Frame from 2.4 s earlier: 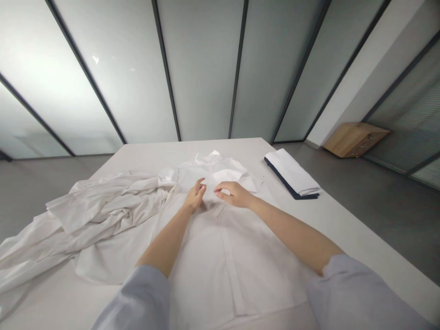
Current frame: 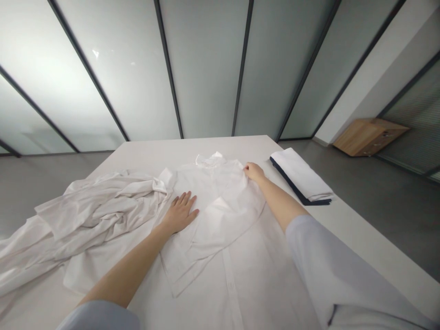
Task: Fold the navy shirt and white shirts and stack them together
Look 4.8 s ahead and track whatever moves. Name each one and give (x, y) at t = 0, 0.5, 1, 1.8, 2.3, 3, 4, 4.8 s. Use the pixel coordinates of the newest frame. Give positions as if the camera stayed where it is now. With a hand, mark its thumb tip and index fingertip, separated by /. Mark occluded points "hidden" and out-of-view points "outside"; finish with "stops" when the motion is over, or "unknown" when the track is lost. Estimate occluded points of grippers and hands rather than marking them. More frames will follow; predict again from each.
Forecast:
white button-up shirt: (225, 229) (225, 230) (224, 227) (221, 214) (222, 217) (222, 215) (224, 218) (221, 220)
left hand: (196, 211)/(195, 198) (196, 209)/(196, 198) (196, 207)/(194, 194) (202, 200)/(194, 202) (192, 218)/(187, 206) (187, 214)/(187, 204) (200, 203)/(197, 192) (196, 201)/(196, 196)
right hand: (245, 169)/(244, 170) (247, 167)/(250, 169) (251, 166)/(253, 166) (239, 187)/(240, 181) (256, 195)/(255, 190) (253, 199)/(254, 189) (255, 190)/(256, 182) (243, 197)/(241, 191)

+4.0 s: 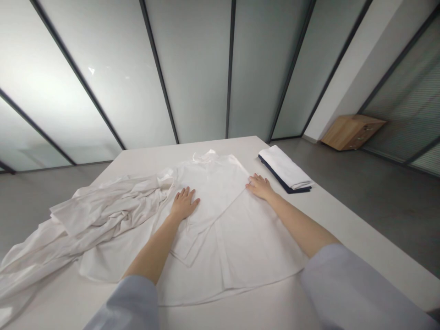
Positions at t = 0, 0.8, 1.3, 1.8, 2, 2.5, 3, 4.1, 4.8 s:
left hand: (198, 200)/(194, 191) (193, 199)/(194, 194) (189, 196)/(190, 190) (185, 193)/(186, 188) (182, 192)/(182, 184) (164, 178)/(155, 179) (159, 164)/(160, 164) (193, 196)/(198, 187) (192, 195)/(194, 187)
right hand: (247, 185)/(248, 178) (236, 192)/(234, 187) (236, 193)/(234, 187) (236, 193)/(234, 187) (236, 193)/(234, 187) (236, 193)/(234, 187) (236, 193)/(234, 187) (243, 177)/(242, 172) (255, 205)/(253, 208)

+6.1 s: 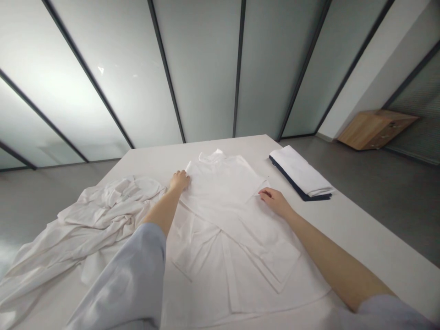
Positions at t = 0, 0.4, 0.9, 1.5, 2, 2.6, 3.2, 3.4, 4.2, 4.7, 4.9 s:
white button-up shirt: (223, 220) (222, 220) (222, 221) (222, 220) (222, 221) (225, 221) (226, 228) (227, 234) (228, 249) (228, 249) (228, 253)
left hand: (188, 177)/(186, 175) (182, 171)/(181, 173) (175, 171)/(174, 172) (196, 173)/(197, 170) (191, 176)/(184, 172) (201, 194)/(195, 187) (202, 201)/(194, 190) (203, 200)/(196, 192) (199, 209)/(193, 200) (203, 195)/(198, 186) (204, 198)/(196, 192)
right hand: (260, 195)/(258, 197) (259, 198)/(256, 196) (258, 199)/(254, 196) (258, 199)/(254, 196) (258, 199)/(254, 196) (257, 197)/(254, 189) (253, 207)/(252, 197) (251, 202)/(254, 199) (247, 209)/(247, 198) (238, 190)/(240, 182) (238, 194)/(240, 189)

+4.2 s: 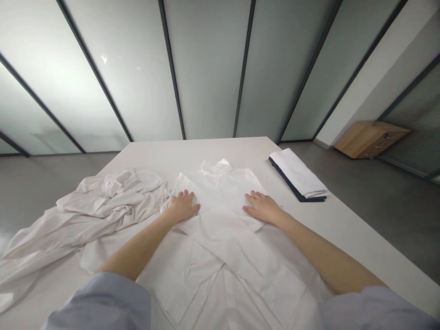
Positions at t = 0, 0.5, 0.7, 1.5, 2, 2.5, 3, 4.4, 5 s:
white button-up shirt: (224, 244) (224, 245) (224, 248) (223, 244) (224, 248) (223, 249) (222, 249) (220, 202) (222, 189)
left hand: (198, 205)/(193, 196) (202, 191)/(197, 182) (203, 194)/(196, 188) (198, 176)/(199, 173) (200, 181)/(203, 181) (206, 183)/(196, 175) (209, 191)/(203, 183) (213, 202)/(203, 191) (212, 190)/(204, 181)
right hand: (244, 206)/(245, 197) (237, 188)/(239, 180) (237, 192)/(239, 188) (236, 173)/(233, 171) (228, 176)/(227, 172) (226, 180)/(233, 172) (226, 180)/(233, 173) (225, 183)/(228, 175) (233, 194)/(231, 188)

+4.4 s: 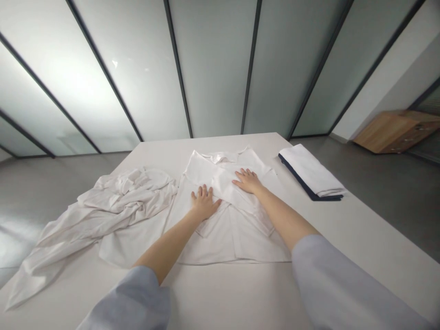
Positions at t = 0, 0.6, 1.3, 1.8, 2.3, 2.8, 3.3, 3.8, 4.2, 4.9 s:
white button-up shirt: (227, 200) (229, 187) (229, 186) (229, 185) (228, 180) (228, 179) (228, 178) (228, 173) (227, 175) (240, 200)
left hand: (220, 200)/(210, 189) (219, 187)/(211, 178) (214, 211)/(210, 196) (209, 213)/(207, 211) (217, 218)/(210, 200) (218, 222)/(218, 219) (213, 217)/(217, 210) (188, 206)/(194, 197) (183, 207)/(189, 204) (166, 195)/(166, 196)
right hand: (233, 181)/(235, 172) (240, 192)/(238, 185) (247, 207)/(244, 198) (251, 207)/(253, 209) (248, 209)/(248, 199) (239, 226)/(237, 218) (248, 215)/(237, 209) (271, 203)/(259, 193) (272, 204)/(259, 197) (324, 179)/(317, 185)

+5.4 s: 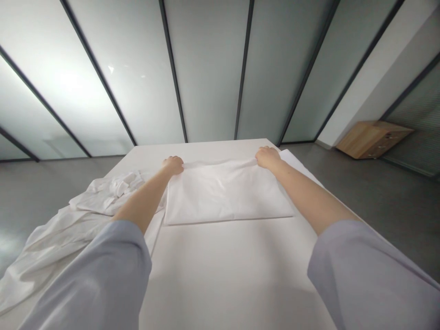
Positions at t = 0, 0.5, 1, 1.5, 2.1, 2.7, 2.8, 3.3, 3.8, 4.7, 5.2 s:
white button-up shirt: (225, 191) (224, 191) (225, 195) (225, 204) (228, 201) (228, 196) (228, 197) (226, 198) (224, 195) (226, 194) (222, 180)
left hand: (180, 169)/(182, 167) (195, 170)/(190, 160) (213, 191)/(205, 183) (189, 191)/(176, 185) (179, 176)/(178, 176) (182, 176)/(181, 174) (182, 176)/(180, 174) (181, 178)/(179, 175) (179, 175)/(176, 175) (217, 202)/(210, 204) (220, 186)/(214, 185)
right hand: (258, 160)/(255, 160) (239, 169)/(246, 159) (235, 190)/(240, 181) (261, 185)/(268, 180) (281, 173)/(279, 173) (276, 174)/(277, 172) (274, 174)/(276, 173) (268, 173)/(267, 174) (268, 178)/(267, 177) (236, 199)/(232, 202) (222, 186)/(224, 188)

